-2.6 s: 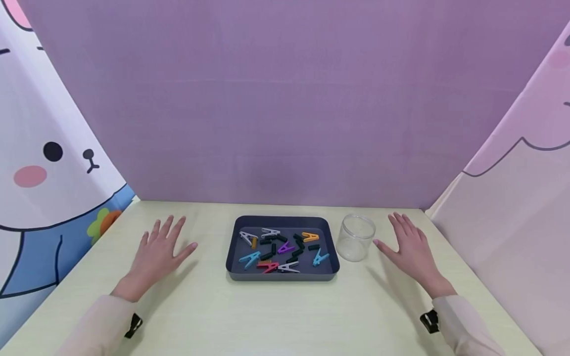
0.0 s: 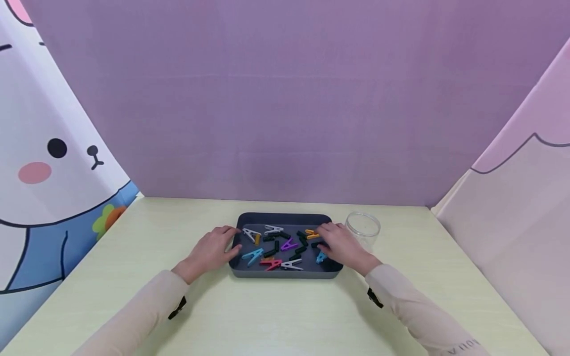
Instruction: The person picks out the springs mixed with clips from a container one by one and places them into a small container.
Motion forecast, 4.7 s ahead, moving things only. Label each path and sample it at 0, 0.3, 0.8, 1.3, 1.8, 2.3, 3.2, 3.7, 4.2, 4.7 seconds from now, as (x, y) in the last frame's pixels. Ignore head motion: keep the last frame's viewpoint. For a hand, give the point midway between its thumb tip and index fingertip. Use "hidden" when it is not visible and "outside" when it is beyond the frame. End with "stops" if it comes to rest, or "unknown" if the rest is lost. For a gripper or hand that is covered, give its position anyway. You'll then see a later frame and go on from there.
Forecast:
dark green spring: (315, 244) (315, 244) (316, 243) (315, 243) (315, 240) (314, 233) (338, 213) (355, 214) (357, 221) (354, 223)
right hand: (315, 241) (313, 242) (312, 244) (311, 245) (309, 242) (309, 236) (333, 215) (351, 215) (355, 222) (356, 223)

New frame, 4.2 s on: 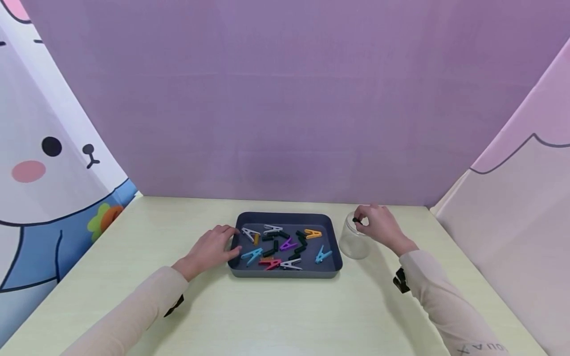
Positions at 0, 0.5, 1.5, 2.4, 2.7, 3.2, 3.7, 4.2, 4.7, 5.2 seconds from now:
dark green spring: (357, 222) (354, 223) (351, 235) stops
right hand: (355, 222) (356, 223) (354, 219) (323, 225) (316, 236) (306, 246) (302, 250) (300, 250) (300, 251) (304, 247)

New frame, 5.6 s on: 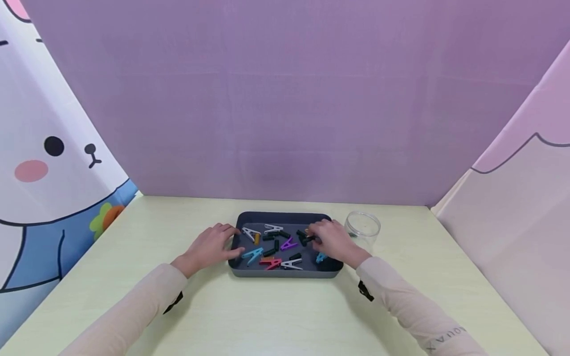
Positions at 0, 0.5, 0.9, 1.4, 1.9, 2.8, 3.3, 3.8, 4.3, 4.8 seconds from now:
dark green spring: (309, 238) (322, 223) (336, 212) (354, 212) (358, 220) (352, 237) hidden hidden hidden hidden
right hand: (309, 239) (323, 226) (339, 216) (356, 215) (360, 221) (357, 224) (357, 223) (350, 217) (330, 228) (315, 244)

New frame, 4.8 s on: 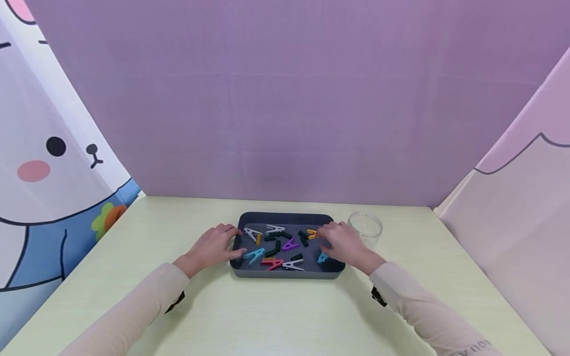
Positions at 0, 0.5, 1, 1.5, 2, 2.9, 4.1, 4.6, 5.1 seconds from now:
dark green spring: (297, 257) (297, 257) (297, 257) (297, 257) (297, 256) (304, 246) (337, 219) (355, 215) (360, 221)
right hand: (317, 244) (305, 252) (301, 255) (299, 257) (299, 257) (306, 247) (342, 222) (360, 219) (367, 225)

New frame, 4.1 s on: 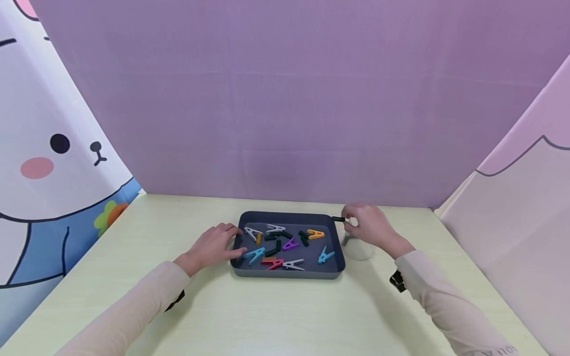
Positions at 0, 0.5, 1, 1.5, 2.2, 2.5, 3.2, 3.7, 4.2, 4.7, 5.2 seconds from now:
dark green spring: (338, 219) (355, 215) (361, 221) (364, 226) (353, 238) hidden hidden hidden hidden hidden hidden
right hand: (343, 222) (361, 219) (367, 225) (366, 227) (365, 226) (364, 225) (343, 222) (324, 233) (313, 241) (306, 245) (304, 244)

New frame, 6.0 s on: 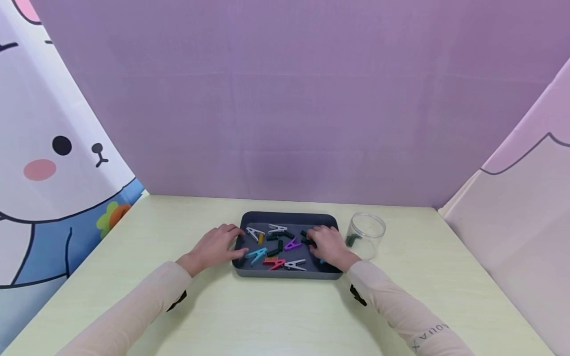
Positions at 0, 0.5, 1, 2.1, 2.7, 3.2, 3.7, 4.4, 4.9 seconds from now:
dark green spring: (307, 241) (308, 243) (308, 243) (327, 223) (345, 213) (359, 213) (361, 222) (362, 226) (355, 238)
right hand: (308, 244) (309, 244) (310, 244) (328, 225) (348, 217) (362, 216) (364, 224) stops

